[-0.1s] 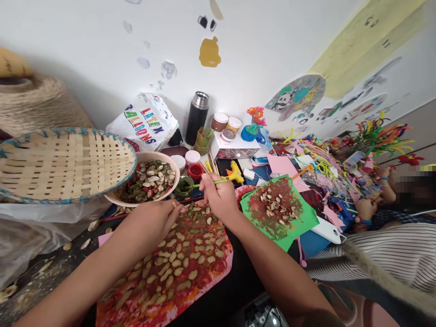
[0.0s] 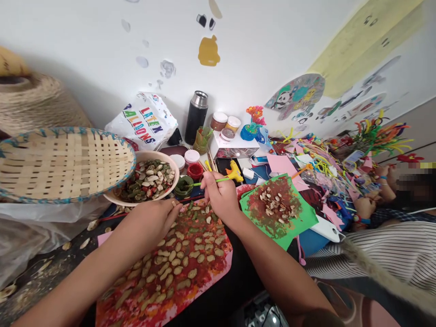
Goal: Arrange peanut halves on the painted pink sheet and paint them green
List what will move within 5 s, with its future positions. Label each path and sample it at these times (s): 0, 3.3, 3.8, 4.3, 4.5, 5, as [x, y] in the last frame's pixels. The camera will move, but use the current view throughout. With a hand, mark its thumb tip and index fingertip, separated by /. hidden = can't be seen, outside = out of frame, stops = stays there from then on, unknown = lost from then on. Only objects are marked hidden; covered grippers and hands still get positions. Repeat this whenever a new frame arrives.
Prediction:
thin green paintbrush: [208, 183] [223, 217] [210, 228] [210, 233] [216, 231] [219, 228]
right hand: [202, 170]/[199, 191] [225, 205]/[219, 224] [209, 223]/[201, 238] [204, 230]/[196, 244] [214, 227]/[205, 241] [221, 223]/[212, 238]

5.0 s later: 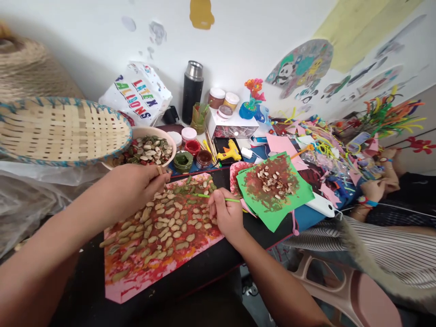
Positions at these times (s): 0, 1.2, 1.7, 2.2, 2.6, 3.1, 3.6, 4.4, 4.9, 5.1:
peanut half: [160, 170] [167, 176] [167, 176] [167, 176] [169, 176] [169, 175] [168, 175] hidden hidden hidden
left hand: [167, 176]/[155, 191] [172, 182]/[160, 196] [171, 181]/[162, 195] [173, 182]/[161, 195] [173, 182]/[160, 194] [173, 182]/[160, 193] [173, 182]/[160, 193] [175, 180]/[165, 192] unknown

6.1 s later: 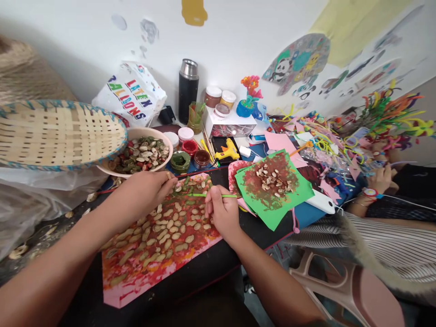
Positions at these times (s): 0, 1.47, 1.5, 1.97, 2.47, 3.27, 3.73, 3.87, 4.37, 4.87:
thin green paintbrush: [212, 195] [212, 196] [211, 197] [207, 199] [205, 198] [205, 196] [202, 192] [203, 192] stops
left hand: [174, 181]/[165, 193] [175, 180]/[167, 192] [175, 180]/[166, 192] [175, 180]/[167, 191] [174, 180]/[168, 192] [164, 183]/[154, 196] [163, 185]/[151, 198] [163, 184]/[151, 197] [166, 184]/[157, 197] [171, 182]/[168, 191]
right hand: [213, 184]/[206, 203] [213, 185]/[208, 206] [213, 186]/[208, 206] [208, 189]/[201, 207] [207, 188]/[201, 206] [207, 185]/[201, 204] [203, 180]/[197, 199] [203, 180]/[198, 199] [209, 178]/[202, 197] [207, 178]/[201, 199]

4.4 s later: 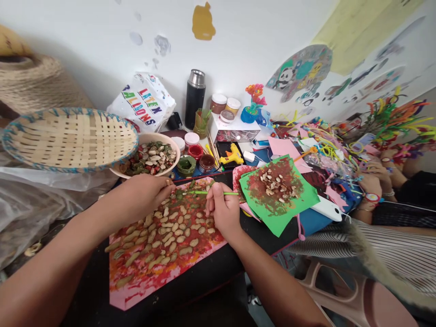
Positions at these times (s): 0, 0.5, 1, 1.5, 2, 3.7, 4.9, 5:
thin green paintbrush: [213, 193] [212, 194] [215, 193] [211, 193] [205, 193] [210, 196] [210, 205] [210, 205]
peanut half: hidden hidden hidden hidden hidden [166, 176] [173, 181] [173, 182]
left hand: [172, 187]/[164, 199] [177, 185]/[174, 194] [174, 186]/[166, 197] [175, 186]/[166, 197] [167, 187]/[157, 200] [173, 182]/[163, 196] unknown
right hand: [216, 182]/[208, 200] [214, 182]/[207, 202] [218, 181]/[210, 201] [213, 181]/[206, 201] [205, 180]/[199, 201] [211, 184]/[204, 204] [211, 195]/[204, 215] [210, 196]/[203, 215]

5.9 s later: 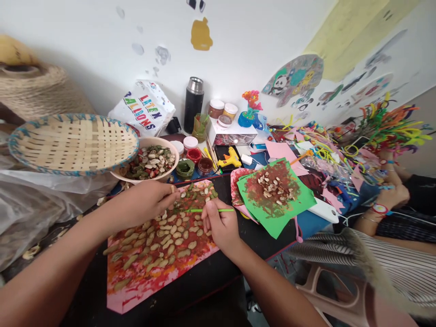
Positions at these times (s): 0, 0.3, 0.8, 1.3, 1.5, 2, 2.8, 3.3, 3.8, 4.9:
thin green paintbrush: [208, 211] [218, 203] [216, 204] [212, 206] [213, 205] [210, 208] [214, 204] [218, 205] [215, 206] [212, 208]
right hand: [208, 200]/[202, 221] [221, 192]/[214, 213] [216, 191]/[211, 213] [213, 195]/[206, 216] [213, 194]/[207, 215] [214, 196]/[208, 217] [219, 193]/[212, 213] [219, 192]/[213, 212] [218, 194]/[213, 214] [213, 195]/[208, 217]

